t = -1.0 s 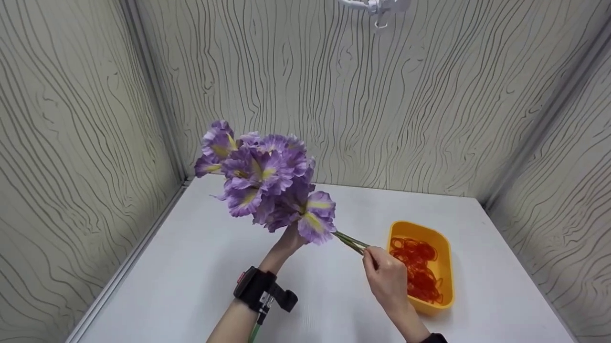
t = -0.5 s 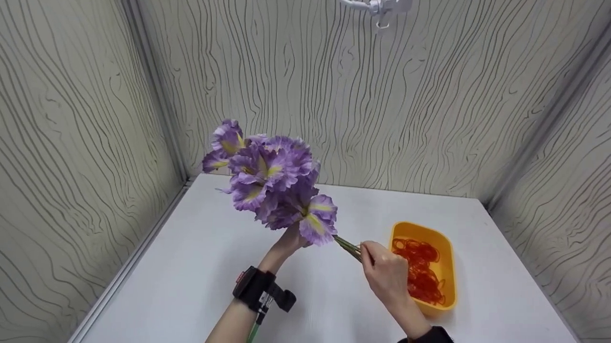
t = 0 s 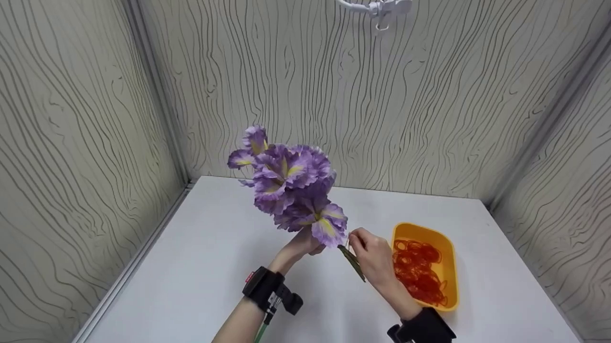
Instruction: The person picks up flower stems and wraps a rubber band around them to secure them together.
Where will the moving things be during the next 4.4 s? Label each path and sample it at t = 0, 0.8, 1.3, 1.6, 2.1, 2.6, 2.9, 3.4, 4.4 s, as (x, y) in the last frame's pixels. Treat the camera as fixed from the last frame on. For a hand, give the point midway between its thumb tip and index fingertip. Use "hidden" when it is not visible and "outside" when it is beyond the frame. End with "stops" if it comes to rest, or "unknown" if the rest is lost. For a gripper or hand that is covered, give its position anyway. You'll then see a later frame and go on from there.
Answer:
bunch of purple iris flowers: (301, 198) (313, 202) (316, 204) (321, 205) (330, 211) (333, 221) (343, 228) (342, 233) hidden
red rubber band: (347, 247) (342, 260) (338, 260) (336, 260) (336, 265) (336, 271) (343, 269) (343, 271) hidden
left hand: (335, 245) (338, 250) (338, 253) (340, 251) (344, 250) (344, 260) (325, 263) (299, 274) unknown
right hand: (357, 246) (350, 266) (347, 268) (339, 278) (340, 282) (340, 288) (346, 287) (348, 287) unknown

